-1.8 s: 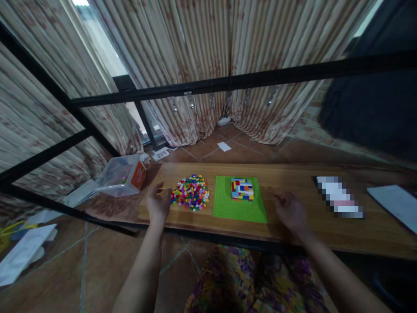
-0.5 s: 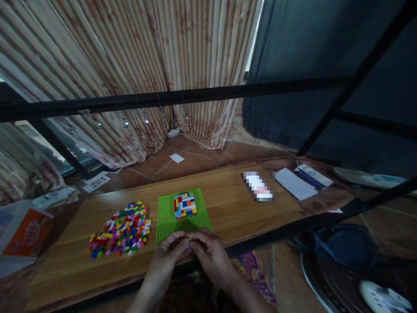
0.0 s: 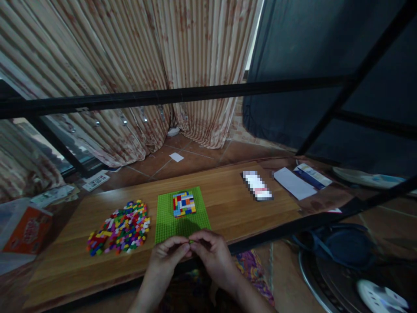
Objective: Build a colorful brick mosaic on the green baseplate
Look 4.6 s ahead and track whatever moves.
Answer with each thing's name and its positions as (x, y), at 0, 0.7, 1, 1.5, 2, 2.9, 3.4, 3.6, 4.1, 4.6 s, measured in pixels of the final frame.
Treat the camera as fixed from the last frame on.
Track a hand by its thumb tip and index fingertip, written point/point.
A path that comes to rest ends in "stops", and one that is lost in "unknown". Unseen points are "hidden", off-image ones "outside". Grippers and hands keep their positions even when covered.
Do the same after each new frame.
small pink brick: (190, 243) (197, 213) (189, 208) (189, 207) (190, 206) (188, 204) hidden hidden hidden hidden
left hand: (192, 245)/(189, 244) (172, 230)/(173, 223) (177, 225)/(178, 214) (185, 224)/(189, 208) (184, 224)/(187, 208) (185, 222)/(187, 207) (186, 223)/(188, 210) (189, 227)/(187, 214) (192, 229)/(193, 215) (182, 228)/(183, 218)
right hand: (190, 246)/(187, 245) (199, 216)/(195, 215) (192, 209)/(189, 208) (192, 209)/(189, 206) (192, 208)/(189, 205) (192, 206)/(187, 204) (200, 206)/(194, 204) (199, 222)/(194, 221) (194, 228)/(190, 228) (198, 210)/(195, 210)

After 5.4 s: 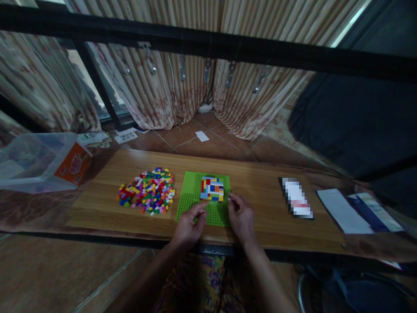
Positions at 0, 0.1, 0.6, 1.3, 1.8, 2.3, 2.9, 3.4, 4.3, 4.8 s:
left hand: (207, 214)/(209, 205) (207, 214)/(209, 206) (207, 214)/(209, 206) (205, 213)/(208, 204) (196, 210)/(199, 204) (199, 212)/(204, 207) (201, 213)/(207, 210) (202, 213)/(207, 210) (186, 220)/(191, 217) (150, 226)/(155, 218)
right hand: (231, 201)/(227, 196) (234, 202)/(228, 197) (227, 198)/(223, 196) (220, 213)/(214, 211) (206, 215)/(202, 216) (223, 197)/(220, 197) (221, 197)/(221, 193) (223, 195)/(224, 193) (216, 199)/(217, 198) (165, 215)/(166, 216)

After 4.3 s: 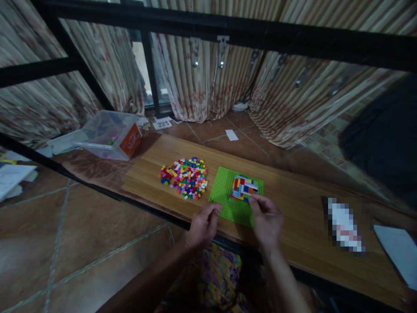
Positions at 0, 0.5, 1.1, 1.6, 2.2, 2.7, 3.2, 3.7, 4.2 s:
small toy brick: hidden (194, 199) (226, 206) (257, 199) (257, 197) (257, 195) (257, 197) hidden hidden
small pale brick: hidden hidden hidden hidden hidden hidden (187, 197) (193, 196) (222, 206)
left hand: (217, 211)/(222, 209) (184, 206)/(188, 200) (188, 204)/(192, 199) (191, 197)/(193, 195) (191, 198)/(194, 196) (192, 197)/(193, 196) (192, 199)/(192, 194) (200, 199)/(199, 192) (223, 206)/(219, 200)
right hand: (251, 198)/(249, 198) (196, 201)/(196, 202) (227, 207)/(226, 208) (256, 200)/(255, 200) (259, 199)/(256, 198) (258, 196)/(255, 196) (260, 197)/(256, 196) (253, 212)/(248, 208) (223, 213)/(222, 206)

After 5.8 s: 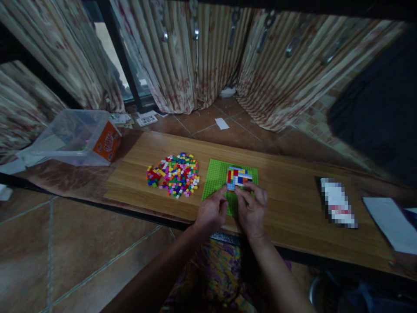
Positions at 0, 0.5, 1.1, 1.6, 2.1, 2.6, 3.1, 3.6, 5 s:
left hand: (226, 203)/(227, 187) (218, 206)/(221, 191) (176, 200)/(180, 198) stops
right hand: (239, 192)/(234, 190) (242, 194)/(237, 188) (189, 200)/(185, 198) (186, 198)/(183, 199) (185, 199)/(184, 201) (196, 201)/(189, 199) (245, 193)/(240, 192) (241, 189)/(238, 188) (194, 203)/(189, 201)

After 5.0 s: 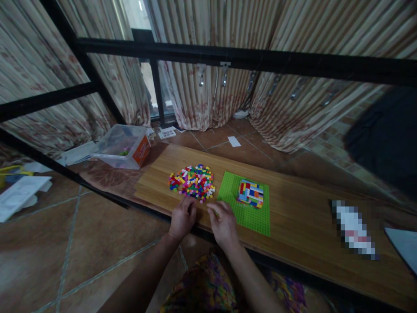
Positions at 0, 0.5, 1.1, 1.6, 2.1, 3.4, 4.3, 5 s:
right hand: (210, 208)/(204, 207) (200, 204)/(198, 208) (205, 209)/(201, 210) (207, 212)/(203, 216) (209, 215)/(203, 216) (254, 198)/(254, 199) (230, 207)/(225, 206) (212, 197)/(210, 198)

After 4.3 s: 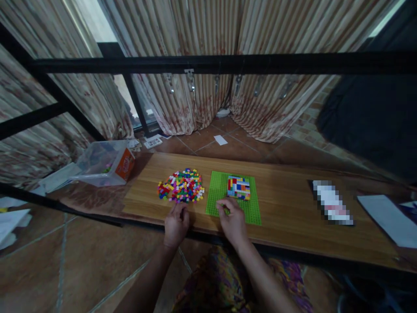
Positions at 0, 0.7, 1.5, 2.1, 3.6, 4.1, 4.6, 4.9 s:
small light-colored brick: hidden (204, 196) (243, 195) (242, 193) hidden hidden hidden hidden
left hand: (185, 210)/(188, 208) (185, 210)/(189, 208) (185, 208)/(188, 208) (185, 208)/(188, 208) (185, 209)/(187, 208) (192, 210)/(193, 206) (237, 189)/(226, 169) (247, 181)/(240, 171)
right hand: (220, 205)/(216, 206) (203, 199)/(201, 200) (247, 198)/(241, 196) (244, 195)/(241, 195) (263, 204)/(258, 205) (277, 208)/(270, 207) stops

